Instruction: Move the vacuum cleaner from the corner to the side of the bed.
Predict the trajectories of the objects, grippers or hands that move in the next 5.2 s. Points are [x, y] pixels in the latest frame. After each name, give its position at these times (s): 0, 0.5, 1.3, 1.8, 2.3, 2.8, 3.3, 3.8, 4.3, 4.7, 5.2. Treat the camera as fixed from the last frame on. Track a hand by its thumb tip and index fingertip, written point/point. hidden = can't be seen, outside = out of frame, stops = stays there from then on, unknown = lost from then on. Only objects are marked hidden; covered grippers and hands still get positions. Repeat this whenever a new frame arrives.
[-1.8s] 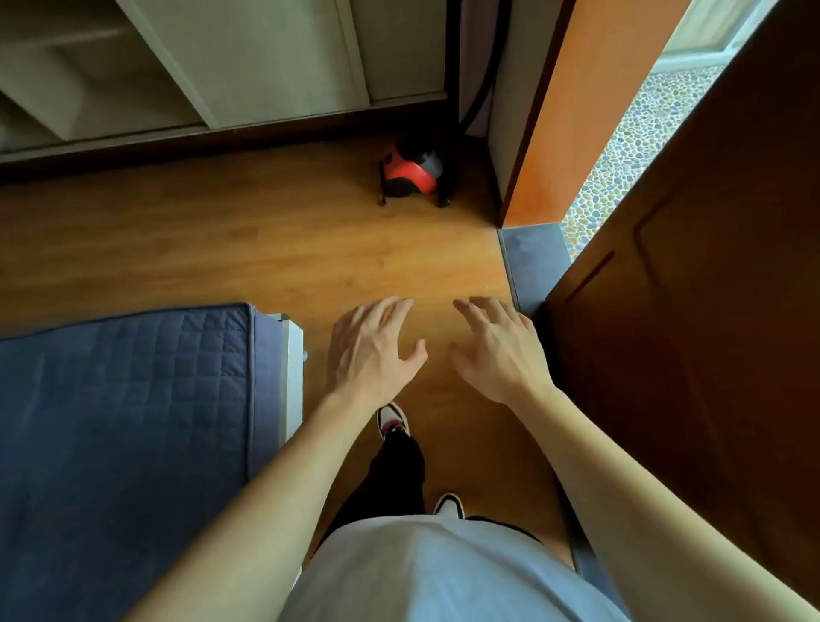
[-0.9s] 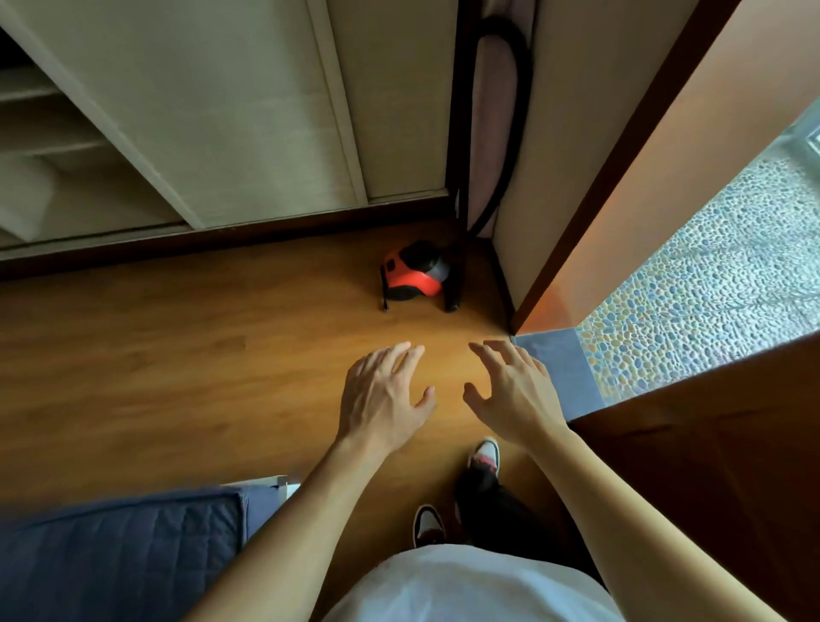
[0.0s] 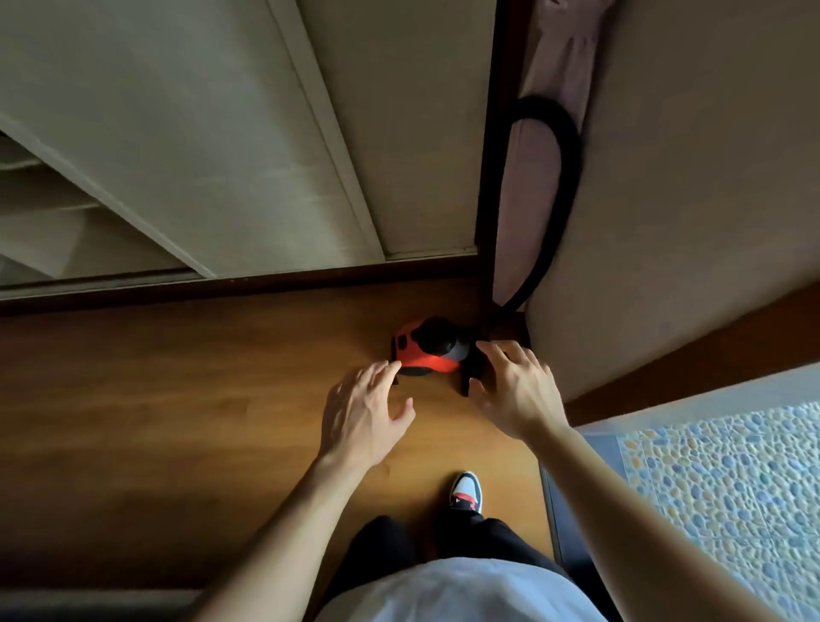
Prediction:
red and black vacuum cleaner: [430, 348] [430, 348] [430, 348] [435, 352] [435, 354] [431, 351] [411, 331] [348, 284] [315, 320] [281, 308] [201, 358]
black power cord: [394, 380] [394, 380] [394, 380] [394, 380] [394, 380] [404, 385] [376, 390] [311, 400] [273, 426] [260, 438] [244, 453]
left hand: [409, 399]/[393, 364] [415, 351]/[406, 322] [445, 340]/[440, 326] [448, 341]/[443, 325] [450, 337]/[442, 335] [440, 331]/[426, 337] [418, 300]/[404, 307] [328, 220]/[321, 224] [268, 252]/[244, 267] [225, 231]/[208, 251] [76, 285]/[75, 309]
right hand: [472, 383]/[482, 347] [469, 346]/[481, 319] [479, 322]/[495, 302] [477, 304]/[488, 291] [475, 304]/[479, 301] [459, 306]/[464, 306] [444, 257]/[451, 261] [376, 116]/[399, 125] [263, 137]/[289, 143] [218, 120]/[246, 130] [57, 186]/[65, 176]

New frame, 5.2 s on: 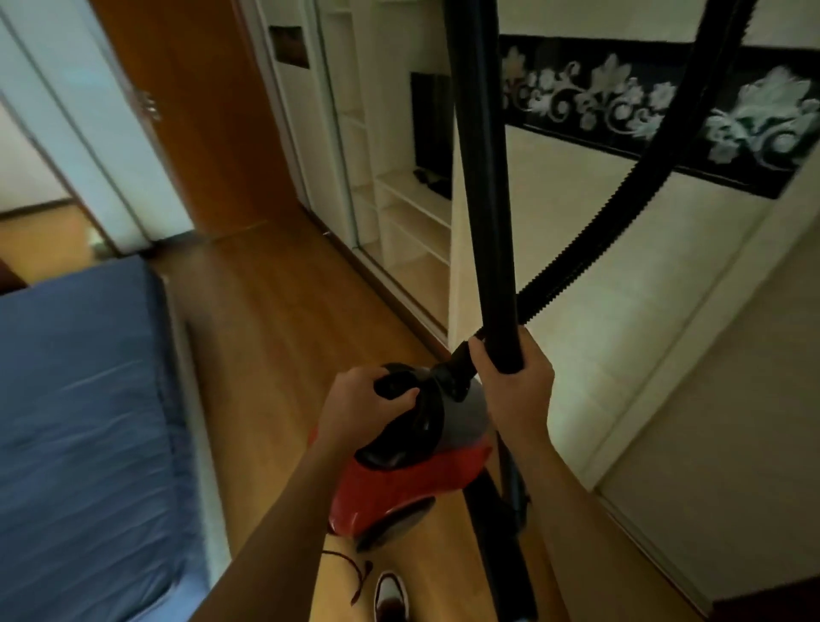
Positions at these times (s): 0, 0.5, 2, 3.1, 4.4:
red and black vacuum cleaner: [406, 459] [295, 392] [250, 218] [212, 177] [163, 156]
black power cord: [352, 568] [257, 508] [248, 268] [203, 204] [174, 176]
left hand: [414, 391]/[398, 406] [288, 329]/[279, 337] [239, 180]/[236, 185] [204, 148]/[201, 151] [147, 133]/[147, 136]
right hand: [472, 343]/[483, 344] [317, 286]/[323, 284] [250, 149]/[252, 145] [210, 129]/[213, 132] [153, 123]/[154, 120]

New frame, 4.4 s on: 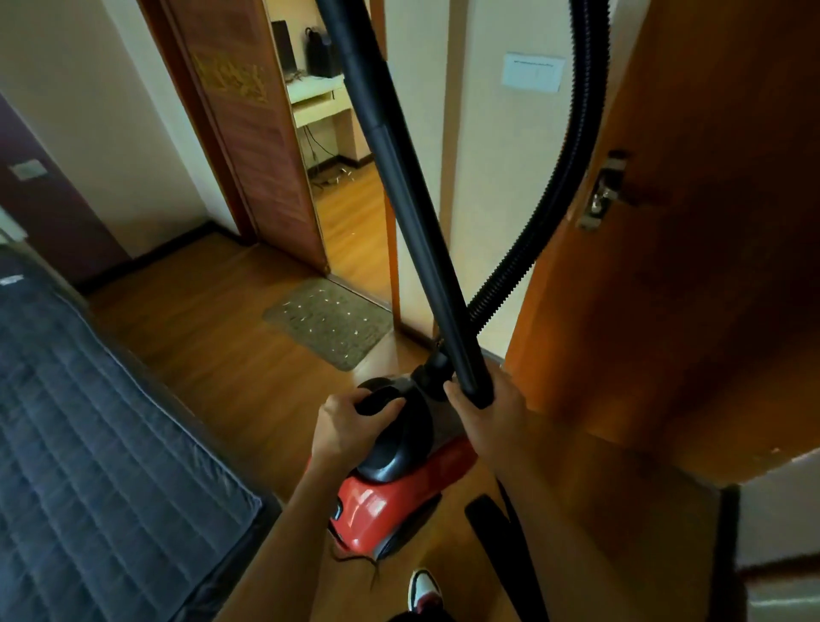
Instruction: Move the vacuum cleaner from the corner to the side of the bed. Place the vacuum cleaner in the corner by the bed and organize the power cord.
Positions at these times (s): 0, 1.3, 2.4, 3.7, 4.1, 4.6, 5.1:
red and black vacuum cleaner: [400, 467] [254, 224] [98, 183] [53, 141] [39, 132] [55, 135] [93, 161]
black power cord: [359, 559] [275, 291] hidden hidden hidden hidden hidden
left hand: [399, 402]/[385, 420] [233, 207]/[229, 226] [92, 177]/[85, 184] [49, 137]/[42, 140] [47, 136]/[38, 133] [61, 138]/[56, 140] [99, 168]/[93, 162]
right hand: [446, 388]/[456, 384] [260, 175]/[268, 179] [103, 146]/[109, 143] [63, 117]/[66, 116] [58, 100]/[66, 107] [79, 107]/[83, 109] [117, 136]/[120, 136]

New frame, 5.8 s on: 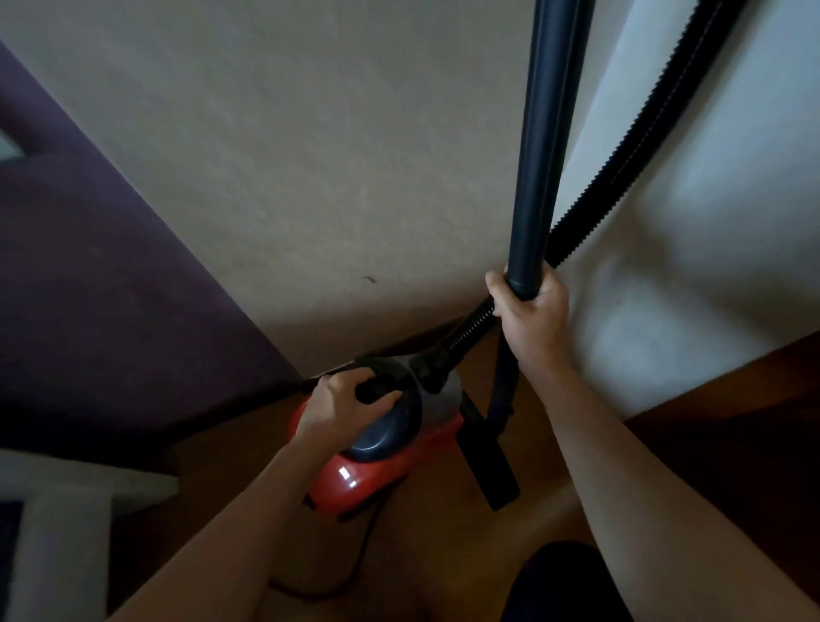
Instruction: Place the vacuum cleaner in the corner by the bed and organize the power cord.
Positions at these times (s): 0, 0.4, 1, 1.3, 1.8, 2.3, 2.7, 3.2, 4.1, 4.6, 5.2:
red and black vacuum cleaner: [377, 439] [400, 434] [416, 425] [418, 424] [399, 429] [407, 420] [404, 426] [395, 438] [355, 453] [371, 435] [373, 436]
black power cord: [352, 571] [352, 571] [352, 571] [352, 571] [352, 571] [352, 571] [352, 571] [352, 571] [352, 571] [352, 571] [277, 585]
left hand: [395, 396]/[383, 397] [415, 388]/[409, 382] [436, 382]/[429, 379] [439, 383]/[434, 378] [426, 388]/[427, 381] [434, 381]/[431, 376] [418, 394]/[408, 372] [380, 433]/[368, 402] [307, 463]/[302, 447] [333, 463]/[330, 445] [339, 475]/[338, 474]
right hand: [491, 275]/[503, 288] [489, 277]/[501, 289] [504, 281]/[513, 287] [502, 283]/[511, 291] [490, 294]/[494, 302] [496, 295]/[502, 303] [487, 312]/[496, 311] [494, 344]/[527, 328] [364, 456]/[361, 419] [367, 424]/[373, 396] [363, 425]/[368, 404]

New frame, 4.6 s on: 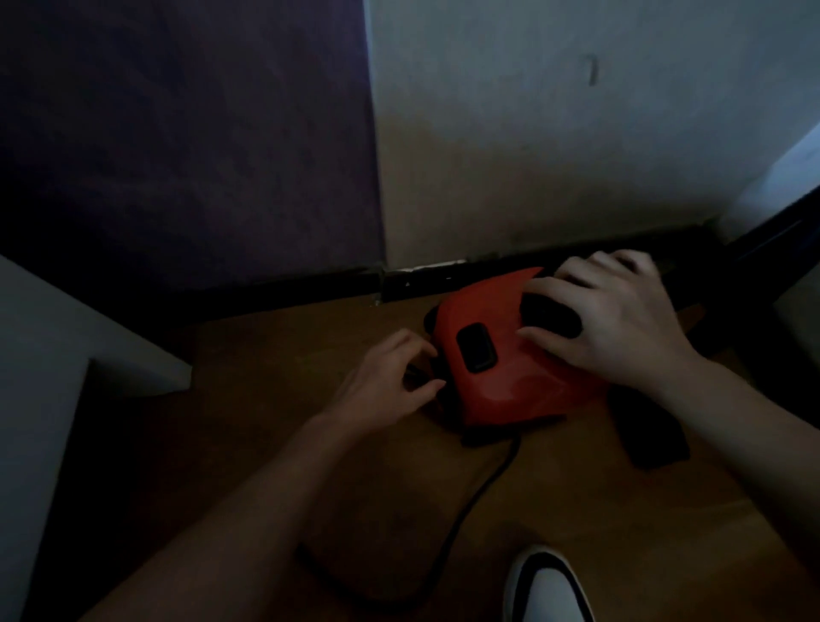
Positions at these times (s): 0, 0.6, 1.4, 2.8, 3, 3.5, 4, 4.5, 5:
black power cord: [446, 551] [443, 557] [442, 545] [414, 417] [412, 402] [403, 433] [410, 426] [414, 425] [411, 407]
left hand: [441, 383]/[437, 357] [446, 405]/[444, 403] [422, 430]/[415, 411] [407, 417]/[409, 406] [426, 392]/[423, 368] [404, 464]/[404, 427] [422, 458]/[418, 429] [411, 464]/[410, 437] [392, 396]/[400, 399]
right hand: [527, 326]/[537, 287] [516, 330]/[528, 297] stops

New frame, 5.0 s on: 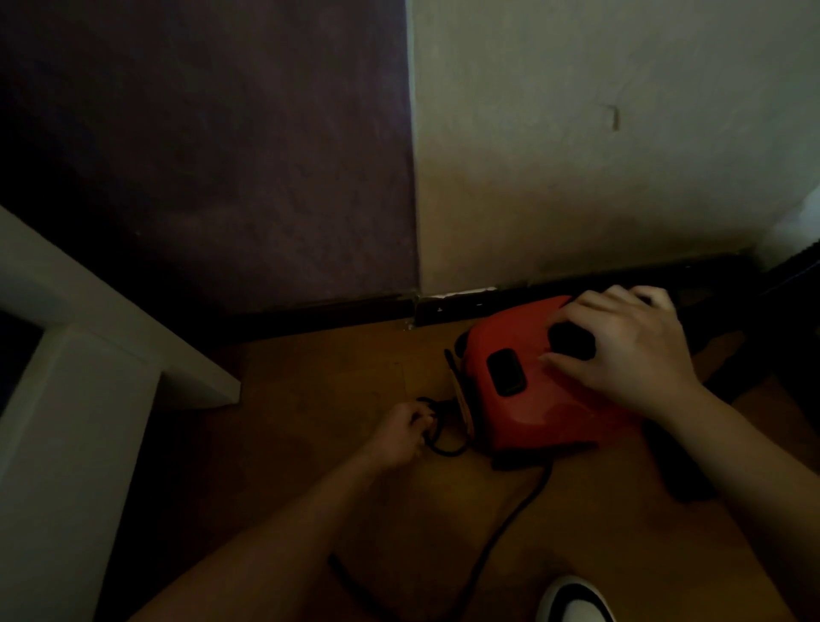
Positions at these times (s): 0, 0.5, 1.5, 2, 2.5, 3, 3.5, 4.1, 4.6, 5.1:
red and black vacuum cleaner: [551, 373] [551, 374] [552, 378] [552, 377] [553, 376] [550, 373] [550, 373] [550, 384] [555, 393] [555, 393]
black power cord: [442, 430] [436, 413] [436, 420] [416, 418] [427, 425] [421, 413] [435, 420] [428, 497] [394, 476] [395, 487]
left hand: [425, 417]/[432, 420] [427, 389]/[439, 376] [464, 423]/[474, 435] [396, 401]/[399, 401] [445, 419]/[448, 397] [453, 427]/[451, 407] [429, 375]/[434, 377] [418, 492]/[413, 427] [316, 504]/[319, 471] [304, 573]/[311, 548]
right hand: [545, 361]/[561, 330] [546, 363]/[563, 331] [542, 363]/[560, 334] [543, 357]/[563, 329] [546, 356]/[562, 330] [546, 354]/[561, 328] [544, 356]/[561, 328] [541, 387]/[550, 334] [425, 515]/[412, 460] [380, 585]/[361, 531]

